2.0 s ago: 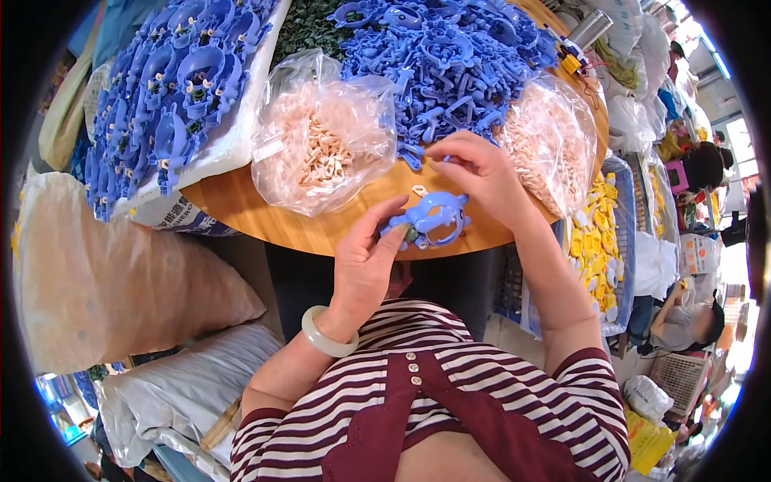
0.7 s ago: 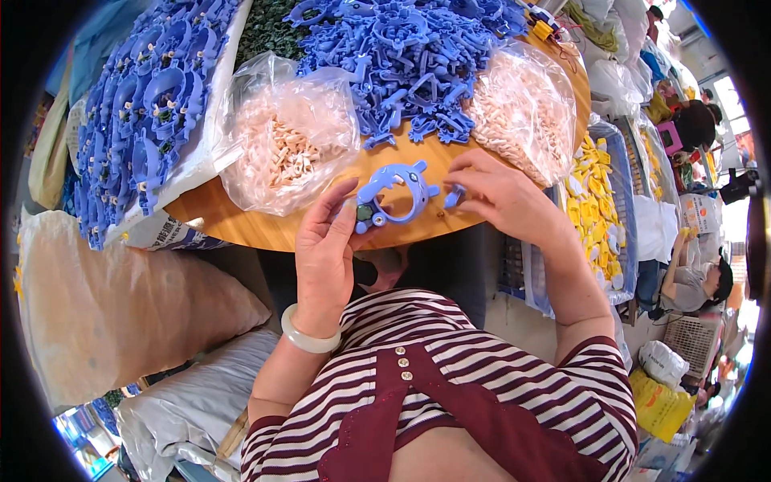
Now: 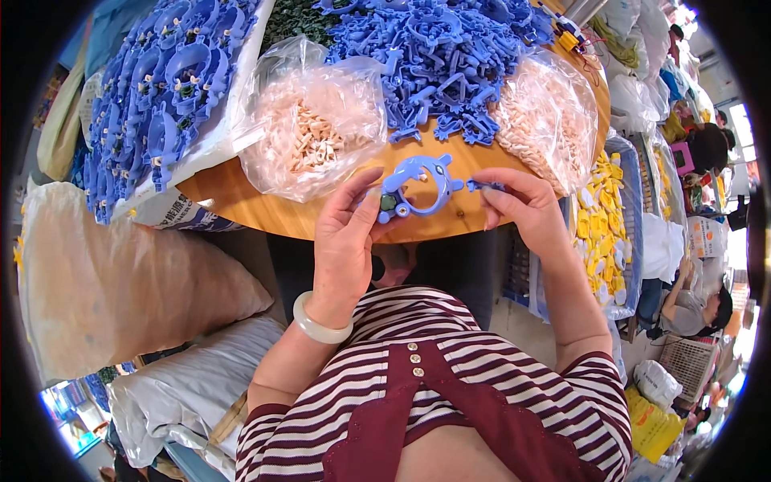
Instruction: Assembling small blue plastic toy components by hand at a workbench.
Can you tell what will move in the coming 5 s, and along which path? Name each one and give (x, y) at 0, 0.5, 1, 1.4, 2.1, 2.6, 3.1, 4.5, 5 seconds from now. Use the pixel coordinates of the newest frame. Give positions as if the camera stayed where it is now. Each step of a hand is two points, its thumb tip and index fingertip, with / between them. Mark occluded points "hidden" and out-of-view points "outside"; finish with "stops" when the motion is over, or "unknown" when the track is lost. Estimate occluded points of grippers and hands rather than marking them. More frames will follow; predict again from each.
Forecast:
blue ring-shaped toy shell: (417, 188) (415, 186) (421, 187) (425, 189) (430, 189) (434, 192) (434, 187) (175, 73) hidden
small blue toy limb: (484, 186) (473, 201) (430, 225) (425, 224) (428, 224) (426, 223) (426, 217) hidden hidden
left hand: (370, 193)/(379, 172) (377, 196)/(381, 171) (388, 200)/(388, 171) (392, 203)/(390, 172) (398, 211)/(395, 174) (401, 211)/(398, 173) (401, 206)/(396, 173) (148, 98)/(152, 77) (106, 102)/(109, 76)
right hand: (492, 193)/(475, 180) (474, 216)/(468, 184) (448, 234)/(445, 220) (442, 237)/(440, 225) (444, 231)/(443, 226) (437, 228)/(441, 220) (427, 214)/(473, 141) (491, 134)/(472, 106) (473, 153)/(475, 129)

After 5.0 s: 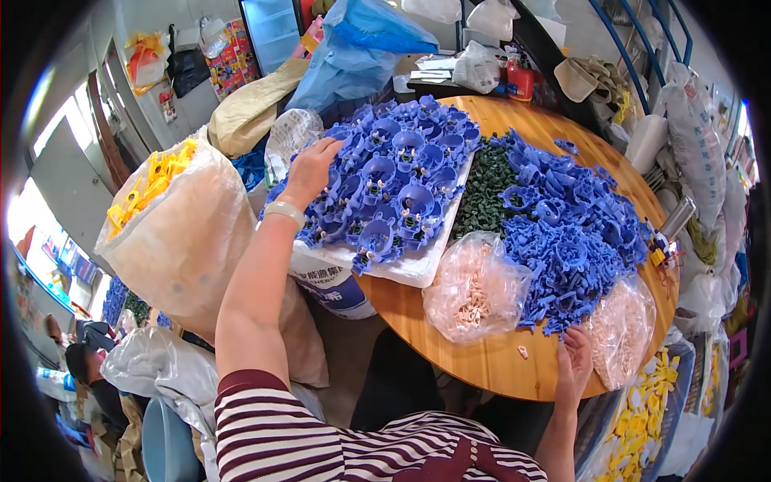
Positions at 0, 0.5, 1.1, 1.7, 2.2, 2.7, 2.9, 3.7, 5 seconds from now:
blue ring-shaped toy shell: hidden hidden hidden hidden (578, 210) (513, 335) (500, 352) (498, 339) (492, 343)
small dark green plastic insert: hidden hidden hidden hidden hidden hidden hidden (537, 241) (552, 368)
left hand: (327, 159)/(341, 143) (316, 176)/(334, 149) (350, 214)/(366, 195) (384, 323)/(398, 314) (463, 315)/(474, 302) (490, 311)/(525, 323) (480, 327)/(512, 334) (479, 322)/(510, 329) (471, 328)/(503, 332)
right hand: (561, 348)/(569, 331) (560, 344)/(563, 332) (576, 263)/(575, 257) (542, 209)/(543, 199) (594, 203)/(576, 193) (522, 319)/(511, 312) (525, 253)/(516, 252) (543, 238)/(530, 236) (559, 375)/(559, 357)

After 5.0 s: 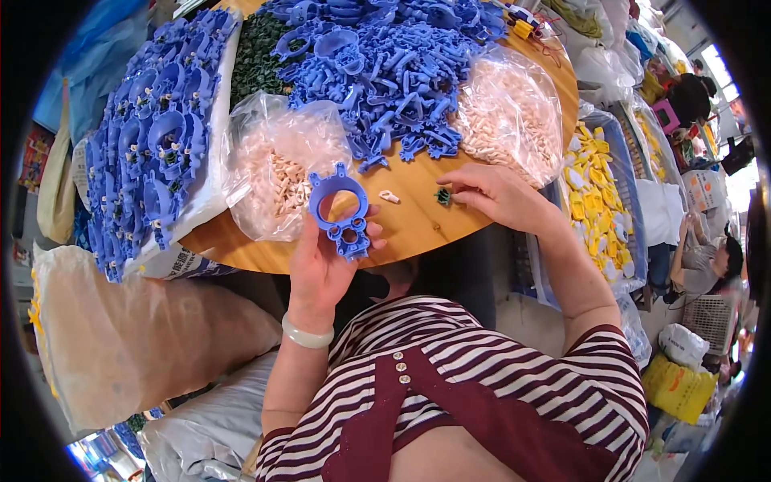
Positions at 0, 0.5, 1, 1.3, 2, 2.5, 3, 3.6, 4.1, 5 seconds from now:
blue ring-shaped toy shell: (341, 212) (344, 212) (354, 213) (351, 213) (360, 216) (358, 219) (364, 220) (370, 220) (348, 231) (361, 231)
small dark green plastic insert: (443, 195) (448, 198) (411, 211) (370, 239) (377, 240) (374, 243) (378, 247) (382, 250) (359, 256) (370, 256)
small pale pink plastic lever: (389, 195) (389, 195) (389, 195) (389, 195) (389, 195) (389, 195) (389, 195) (389, 195) (389, 195) (400, 222)
left hand: (302, 213)/(348, 190) (304, 214)/(344, 189) (317, 213)/(357, 190) (319, 230)/(354, 189) (339, 230)/(355, 188) (336, 235)/(354, 190) (334, 232)/(356, 195) (340, 230)/(363, 195) (308, 239)/(344, 205) (323, 237)/(355, 201)
right hand: (459, 199)/(444, 178) (454, 209)/(447, 190) (423, 222)/(419, 211) (389, 246)/(377, 240) (399, 250)/(385, 242) (403, 261)/(382, 251) (396, 258)/(385, 250) (400, 254)/(386, 245) (422, 193)/(412, 179) (410, 225)/(397, 214)

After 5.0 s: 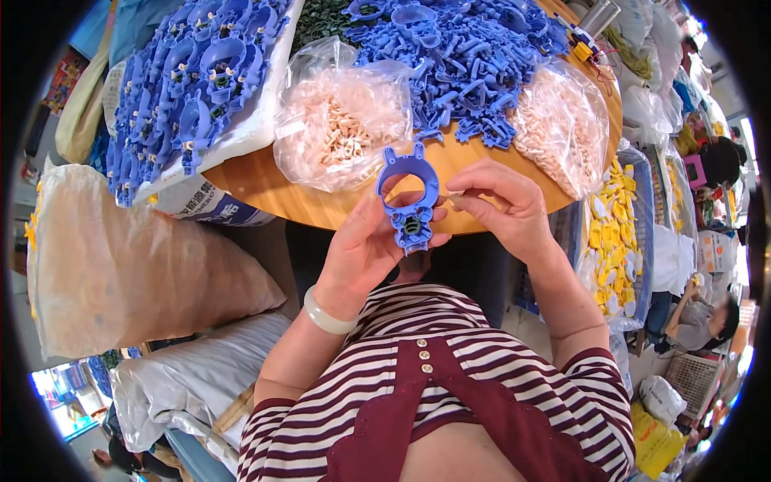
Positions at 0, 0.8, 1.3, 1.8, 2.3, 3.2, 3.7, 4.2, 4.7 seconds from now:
blue ring-shaped toy shell: (408, 198) (417, 199) (417, 201) (418, 203) (413, 197) (418, 198) (415, 200) (424, 194) (425, 192)
small dark green plastic insert: (412, 225) (421, 228) hidden hidden hidden hidden (422, 225) (429, 221) (430, 221)
small pale pink plastic lever: (455, 195) (424, 211) (421, 227) (421, 230) (418, 227) (420, 224) (411, 222) (418, 216) (419, 214)
left hand: (371, 194)/(406, 168) (386, 198)/(414, 171) (392, 211)/(413, 175) (401, 228)/(415, 179) (391, 219)/(407, 175) (396, 208)/(416, 174) (395, 205)/(412, 175) (395, 191)/(420, 170) unknown
right hand: (460, 202)/(451, 188) (442, 220)/(435, 206) (429, 232)/(408, 203) (427, 238)/(413, 209) (429, 236)/(419, 215) (431, 216)/(431, 207) (551, 149)/(549, 141) (565, 140)/(569, 139) (576, 132)/(573, 126)

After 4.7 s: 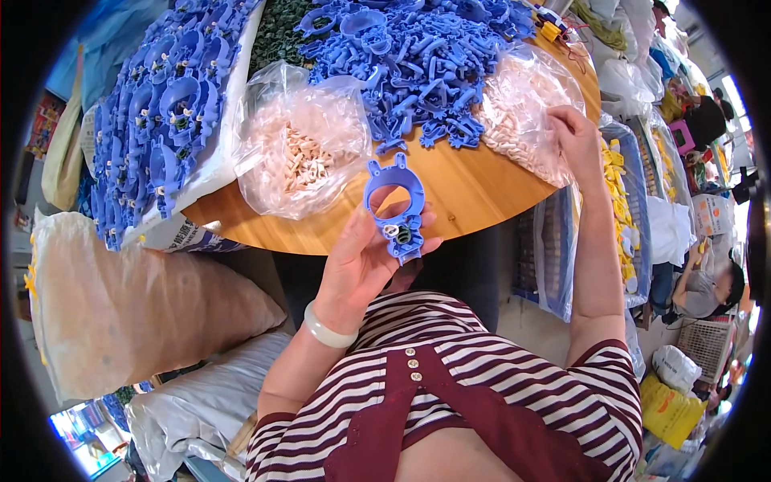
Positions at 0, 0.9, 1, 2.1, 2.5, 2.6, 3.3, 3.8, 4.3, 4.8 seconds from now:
blue ring-shaped toy shell: (392, 206) (395, 204) (395, 203) (395, 204) (397, 204) (396, 204) (401, 207) (406, 212) (401, 208) (406, 213)
small pale pink plastic lever: hidden (453, 198) (451, 201) (430, 214) (429, 218) (426, 219) (423, 220) (418, 222) (414, 225) (415, 232)
right hand: (551, 117)/(546, 111) (466, 201)/(460, 191) (466, 203)/(460, 193) (441, 223)/(432, 207) (435, 228)/(434, 212) (433, 230)/(433, 214) (446, 223)/(437, 209) (439, 246)/(429, 226) (435, 228)/(425, 211) (444, 238)/(426, 226)

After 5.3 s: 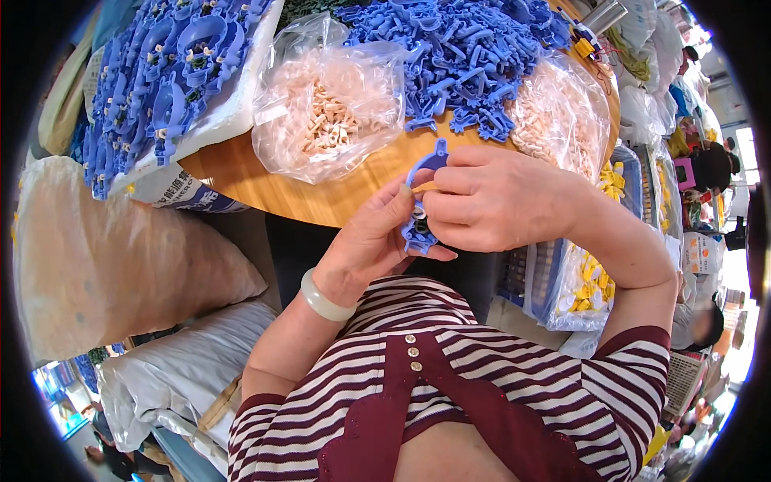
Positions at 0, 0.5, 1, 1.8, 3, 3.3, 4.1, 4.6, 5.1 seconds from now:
blue ring-shaped toy shell: (423, 196) (434, 189) (444, 199) (478, 201) (455, 173) (456, 172) (455, 165) stops
small dark green plastic insert: (420, 225) (428, 222) (435, 228) hidden (429, 181) (429, 180) (426, 173) (423, 172) (418, 171)
small blue toy limb: hidden hidden hidden hidden hidden hidden (500, 86) (496, 124) (507, 178)
left hand: (402, 190)/(439, 172) (406, 189)/(434, 164) (408, 186)/(452, 175) (460, 241)/(484, 215) (423, 162)/(429, 140) (422, 163)/(430, 140) (421, 154)/(431, 139) (416, 153)/(425, 137) (407, 152)/(417, 138)
right hand: (464, 231)/(455, 222) (453, 223)/(451, 206) (476, 185)/(488, 148) (482, 170)/(468, 161) (494, 129)/(491, 133) (503, 68)/(504, 63) (504, 97)/(495, 81) (516, 142)/(503, 127) (511, 184)/(519, 175)

